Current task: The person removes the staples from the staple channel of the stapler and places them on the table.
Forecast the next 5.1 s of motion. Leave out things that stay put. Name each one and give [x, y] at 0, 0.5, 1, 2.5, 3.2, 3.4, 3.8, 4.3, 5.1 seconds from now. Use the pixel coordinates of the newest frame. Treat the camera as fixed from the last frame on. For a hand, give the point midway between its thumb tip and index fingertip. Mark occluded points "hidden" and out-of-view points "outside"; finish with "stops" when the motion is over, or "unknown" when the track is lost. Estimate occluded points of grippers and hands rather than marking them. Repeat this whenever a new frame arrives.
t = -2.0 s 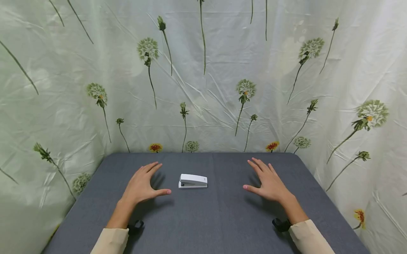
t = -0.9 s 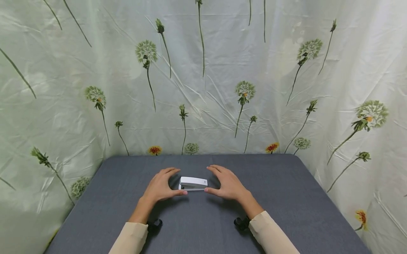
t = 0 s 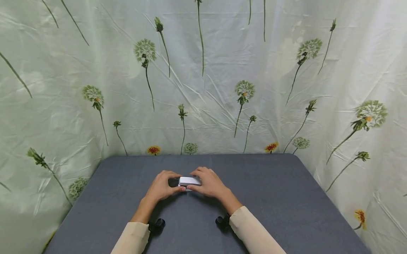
white stapler: [190, 183] [189, 183] [190, 181] [202, 184] [203, 185] [203, 185] [203, 184] [200, 185] [195, 186]
right hand: [186, 182] [183, 183] [185, 181] [215, 176] [223, 183] [223, 184] [220, 182] [205, 178] [196, 187]

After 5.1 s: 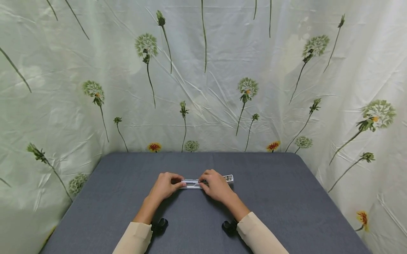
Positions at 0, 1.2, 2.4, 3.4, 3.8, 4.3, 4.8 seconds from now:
white stapler: [195, 184] [192, 184] [197, 184] [202, 184] stops
silver strip of staples: hidden hidden [197, 180] [217, 175] [227, 174] [238, 175] [241, 180]
right hand: [196, 185] [194, 184] [196, 181] [217, 177] [227, 176] [238, 177] [241, 181]

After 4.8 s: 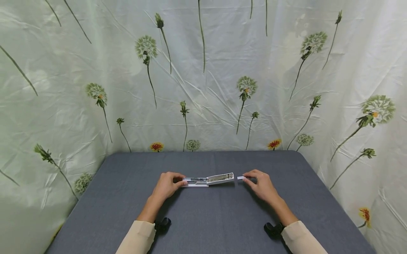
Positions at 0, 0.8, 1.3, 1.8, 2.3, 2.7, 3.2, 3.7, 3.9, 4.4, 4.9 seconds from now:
white stapler: [204, 181] [204, 181] [204, 182] [204, 182] [204, 182] [204, 182] [204, 182] [200, 182] [195, 183] [191, 183] [191, 183]
right hand: [242, 179] [242, 184] [242, 185] [242, 185] [238, 179] [227, 173] [210, 171] [197, 175] [192, 178] [187, 182] [189, 183]

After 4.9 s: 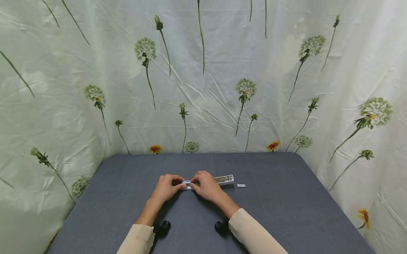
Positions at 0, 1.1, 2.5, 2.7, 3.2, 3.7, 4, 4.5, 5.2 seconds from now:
white stapler: [190, 186] [190, 186] [192, 186] [193, 186] [199, 185] [201, 185] [202, 184] stops
silver strip of staples: hidden [186, 182] [188, 180] [190, 178] [197, 177] [204, 174] [209, 173] [218, 171] [230, 172]
right hand: [188, 186] [185, 183] [188, 180] [190, 179] [196, 178] [203, 176] [209, 175] [217, 172] [230, 174]

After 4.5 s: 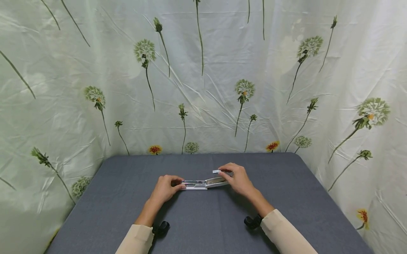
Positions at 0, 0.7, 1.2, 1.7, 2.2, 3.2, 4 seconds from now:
silver strip of staples: [217, 171] [229, 172] [238, 173] [245, 174] [249, 178] [251, 184] [251, 185]
right hand: [216, 173] [229, 174] [239, 174] [246, 175] [250, 179] [251, 185] [252, 188]

